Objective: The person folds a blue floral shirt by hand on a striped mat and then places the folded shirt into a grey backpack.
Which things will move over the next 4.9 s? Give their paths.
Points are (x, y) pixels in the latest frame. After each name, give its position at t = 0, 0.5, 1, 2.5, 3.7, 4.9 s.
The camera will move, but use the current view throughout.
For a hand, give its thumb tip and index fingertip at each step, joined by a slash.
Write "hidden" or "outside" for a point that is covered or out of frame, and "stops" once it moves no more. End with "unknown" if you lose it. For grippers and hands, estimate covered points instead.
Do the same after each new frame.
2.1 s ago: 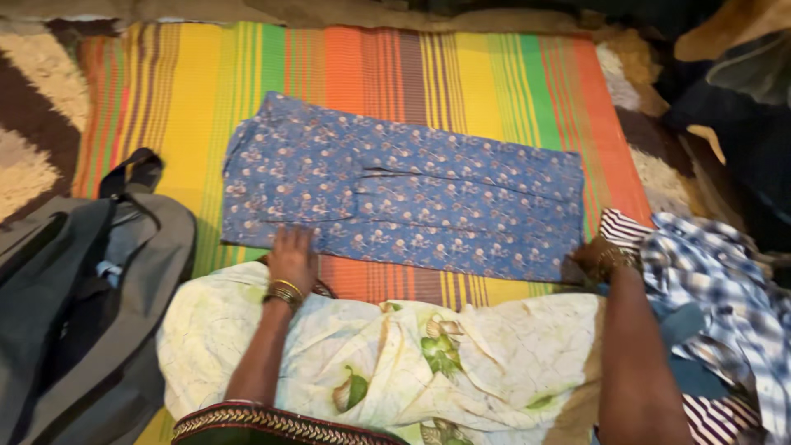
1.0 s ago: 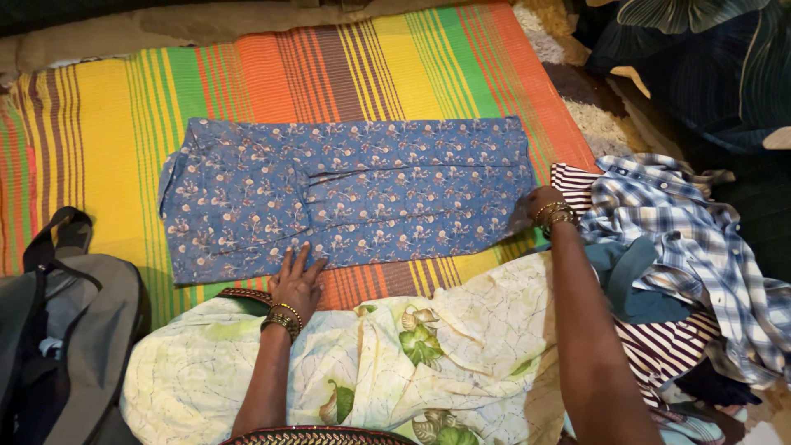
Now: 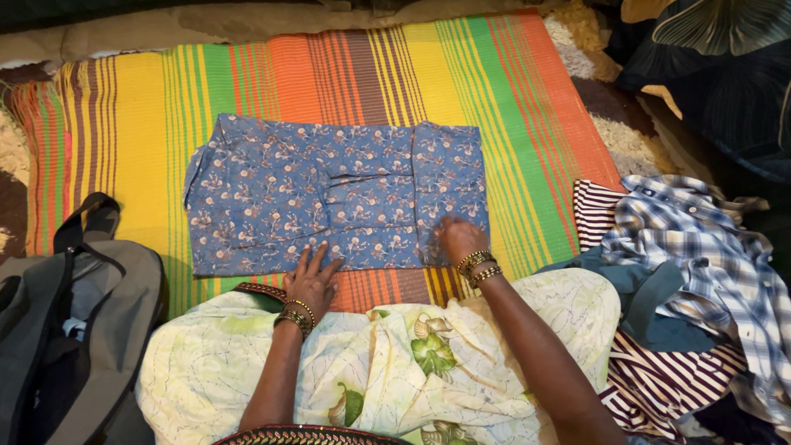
blue floral shirt: (340, 195) (338, 197) (340, 204) (334, 213) (340, 216) (349, 162)
left hand: (332, 290)/(340, 260) (323, 271)/(306, 241) (331, 256)/(320, 232) (417, 309)/(421, 297) (417, 307)/(421, 302) (316, 176)/(295, 149)
right hand: (436, 236)/(443, 230) (471, 225)/(481, 210) (472, 244)/(478, 246) (457, 178)/(464, 161) (468, 198)/(477, 179) (377, 196)/(384, 167)

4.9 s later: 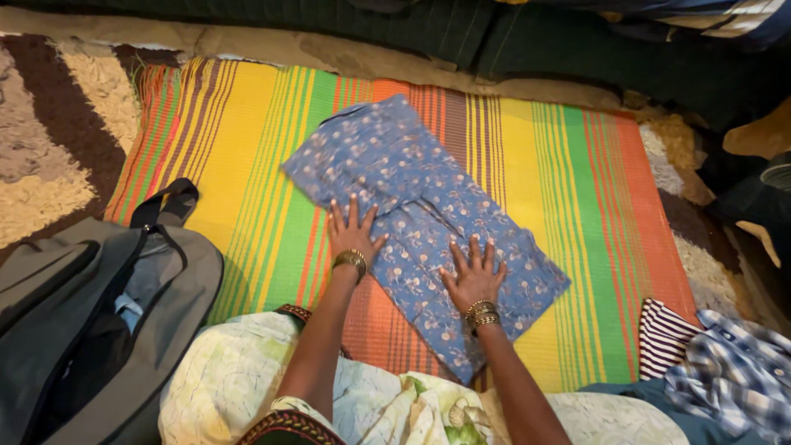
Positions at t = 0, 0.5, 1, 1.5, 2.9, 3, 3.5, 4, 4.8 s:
blue floral shirt: (420, 229) (439, 225) (425, 222) (435, 226) (446, 235) (446, 236) (440, 238) (440, 237) (441, 230)
left hand: (387, 235)/(374, 204) (386, 235)/(379, 207) (421, 348)/(400, 323) (431, 366)/(411, 341) (433, 384)/(427, 378) (436, 388)/(428, 380) (425, 368)/(419, 358) (468, 394)/(459, 351) (485, 402)/(482, 350)
right hand: (440, 271)/(454, 244) (437, 252)/(463, 235) (532, 289)/(535, 275) (553, 304)/(558, 293) (575, 317)/(581, 317) (577, 323)/(584, 323) (555, 293)/(562, 282) (539, 295)/(571, 277) (487, 295)/(523, 279)

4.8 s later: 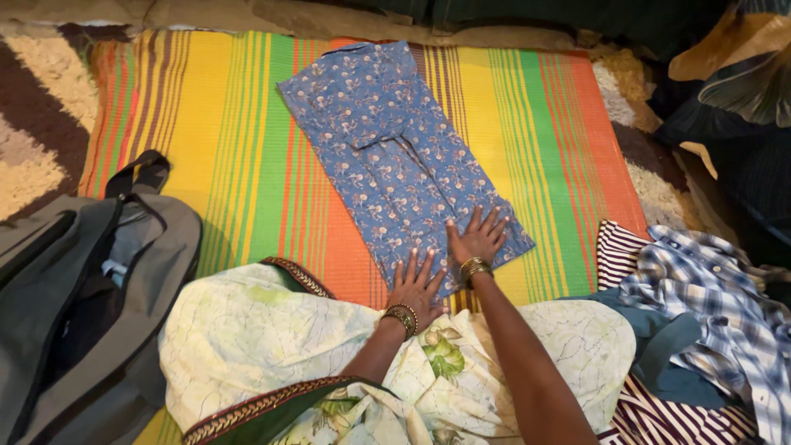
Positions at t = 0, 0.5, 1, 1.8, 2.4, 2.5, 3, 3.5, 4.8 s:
blue floral shirt: (402, 167) (403, 174) (406, 180) (413, 199) (398, 184) (396, 183) (401, 176) stops
left hand: (448, 309)/(443, 266) (413, 300)/(408, 284) (419, 311)/(413, 304) (401, 305)/(399, 300) (352, 238)/(352, 240) (348, 232)/(350, 232) (346, 212)/(346, 215) (370, 222)/(347, 198) (355, 226)/(348, 201)
right hand: (449, 222)/(481, 206) (517, 286)/(504, 237) (519, 257)/(517, 249) (536, 232)/(539, 225) (492, 181)/(491, 171) (486, 182)/(487, 168) (449, 196)/(474, 166) (445, 197)/(464, 168) (449, 191)/(447, 172)

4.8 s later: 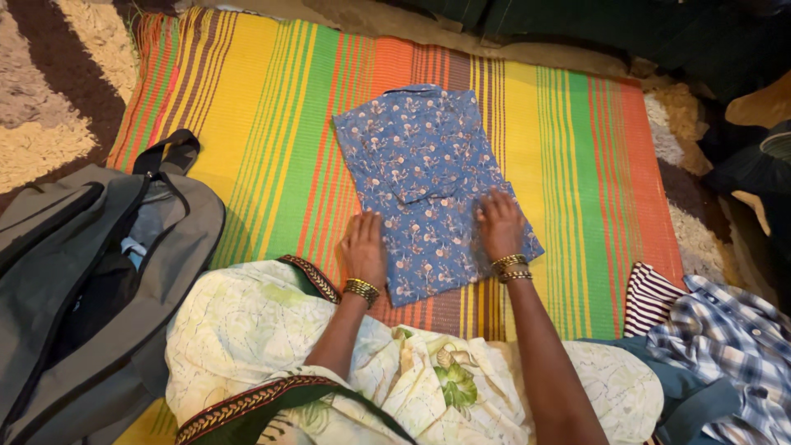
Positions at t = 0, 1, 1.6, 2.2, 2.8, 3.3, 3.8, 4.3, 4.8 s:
blue floral shirt: (433, 193) (425, 190) (426, 187) (431, 183) (432, 204) (439, 197) (411, 192) stops
left hand: (381, 239)/(378, 214) (369, 214)/(373, 201) (443, 243)/(427, 205) (434, 262)/(427, 218) (402, 308)/(397, 275) (399, 294)/(400, 266) (329, 259)/(339, 228) (383, 281)/(387, 250) (370, 272)/(371, 239)
right hand: (480, 217)/(481, 197) (515, 200)/(520, 197) (456, 203)/(486, 179) (427, 217)/(446, 189) (448, 262)/(459, 239) (511, 280)/(510, 267) (428, 278)/(434, 260) (410, 268)/(426, 237) (452, 257)/(465, 235)

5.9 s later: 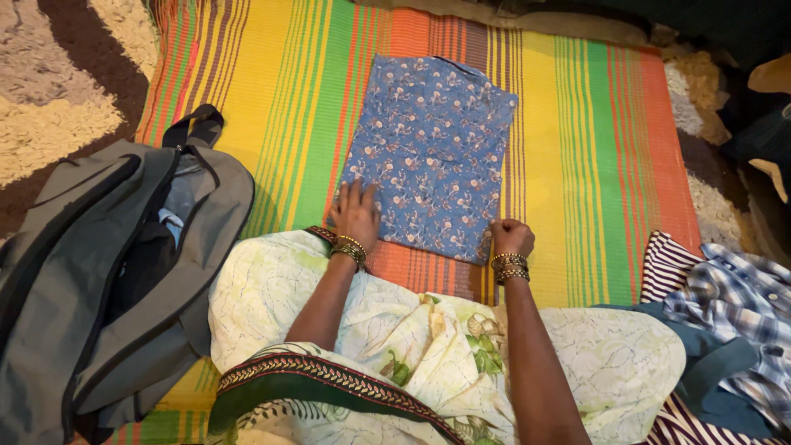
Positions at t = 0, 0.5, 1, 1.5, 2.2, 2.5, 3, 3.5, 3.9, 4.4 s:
left hand: (374, 209)/(372, 183) (361, 159)/(348, 134) (357, 145)/(352, 139) (352, 144)/(347, 139) (359, 143)/(355, 136) (357, 146)/(346, 130) (416, 187)/(415, 159) (398, 227)/(401, 194) (394, 255)/(404, 227) (410, 268)/(417, 226)
right hand: (493, 221)/(500, 224) (492, 216)/(496, 219) (495, 220)/(498, 222) (491, 216)/(496, 215) (494, 213)/(501, 216) (486, 210)/(495, 212) (443, 213)/(466, 187) (445, 217)/(467, 193) (400, 248)/(407, 212) (443, 212)/(441, 192)

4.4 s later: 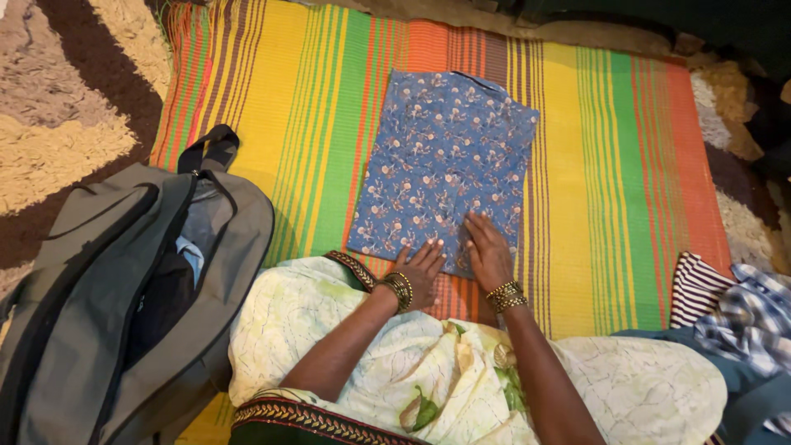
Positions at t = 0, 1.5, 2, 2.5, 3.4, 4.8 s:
left hand: (435, 299)/(441, 254) (438, 309)/(439, 256) (436, 308)/(438, 253) (437, 306)/(441, 254) (437, 310)/(443, 256) (402, 283)/(377, 233)
right hand: (468, 240)/(467, 218) (461, 235)/(466, 210) (478, 203)/(483, 180) (476, 235)/(491, 211) (458, 263)/(478, 237) (441, 276)/(452, 245)

